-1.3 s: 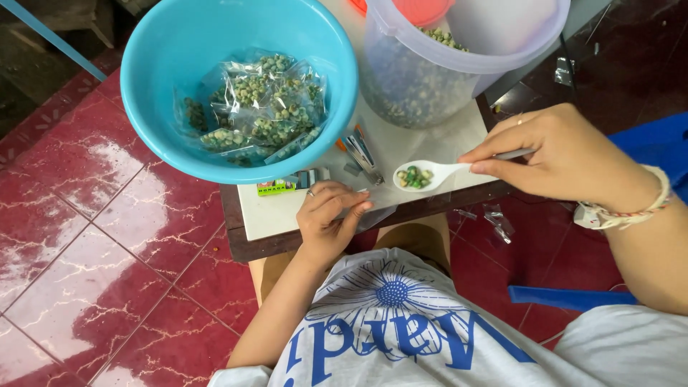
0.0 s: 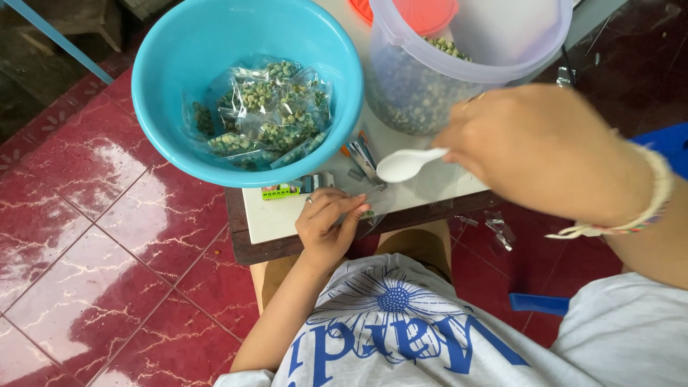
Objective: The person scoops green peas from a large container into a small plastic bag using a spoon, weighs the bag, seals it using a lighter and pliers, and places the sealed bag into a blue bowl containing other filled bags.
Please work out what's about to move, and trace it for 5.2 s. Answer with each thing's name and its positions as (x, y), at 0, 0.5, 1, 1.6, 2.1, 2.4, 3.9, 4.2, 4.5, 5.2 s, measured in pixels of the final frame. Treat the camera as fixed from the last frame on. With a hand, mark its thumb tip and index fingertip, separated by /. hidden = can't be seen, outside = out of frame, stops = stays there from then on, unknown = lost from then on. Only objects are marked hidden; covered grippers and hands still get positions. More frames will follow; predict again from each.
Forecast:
white plastic spoon: (428, 156) (441, 53) (444, 87) (465, 45) (492, 6) (509, 4) (399, 188) (403, 186) (406, 186) (410, 145)
right hand: (449, 157)/(453, 155) (468, 40)/(459, 38) (469, 67)/(469, 77) (491, 35)/(474, 37) (537, 0)/(528, 0) (557, 5)/(548, 1) (414, 182)/(416, 184) (420, 178)/(426, 181) (440, 177)/(417, 184) (439, 150)/(443, 150)

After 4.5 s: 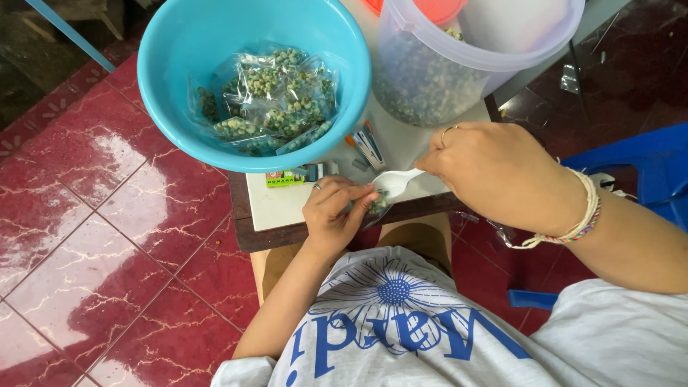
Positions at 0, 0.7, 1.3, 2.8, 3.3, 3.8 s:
white plastic spoon: (411, 174) (416, 132) (450, 173) (408, 164) (432, 99) (448, 57)
small clear plastic bag: (377, 203) (371, 193) (378, 184) (373, 190) (363, 182) (363, 180)
left hand: (376, 193)/(370, 189) (366, 187)/(358, 186) (390, 209)/(363, 160) (383, 203)/(373, 177) (362, 189)/(354, 159) (358, 186)/(354, 162)
right hand: (445, 165)/(423, 172) (446, 137)/(450, 138) (400, 180)/(408, 178) (430, 155)/(438, 152) (568, 2)/(584, 5) (463, 37)/(457, 40)

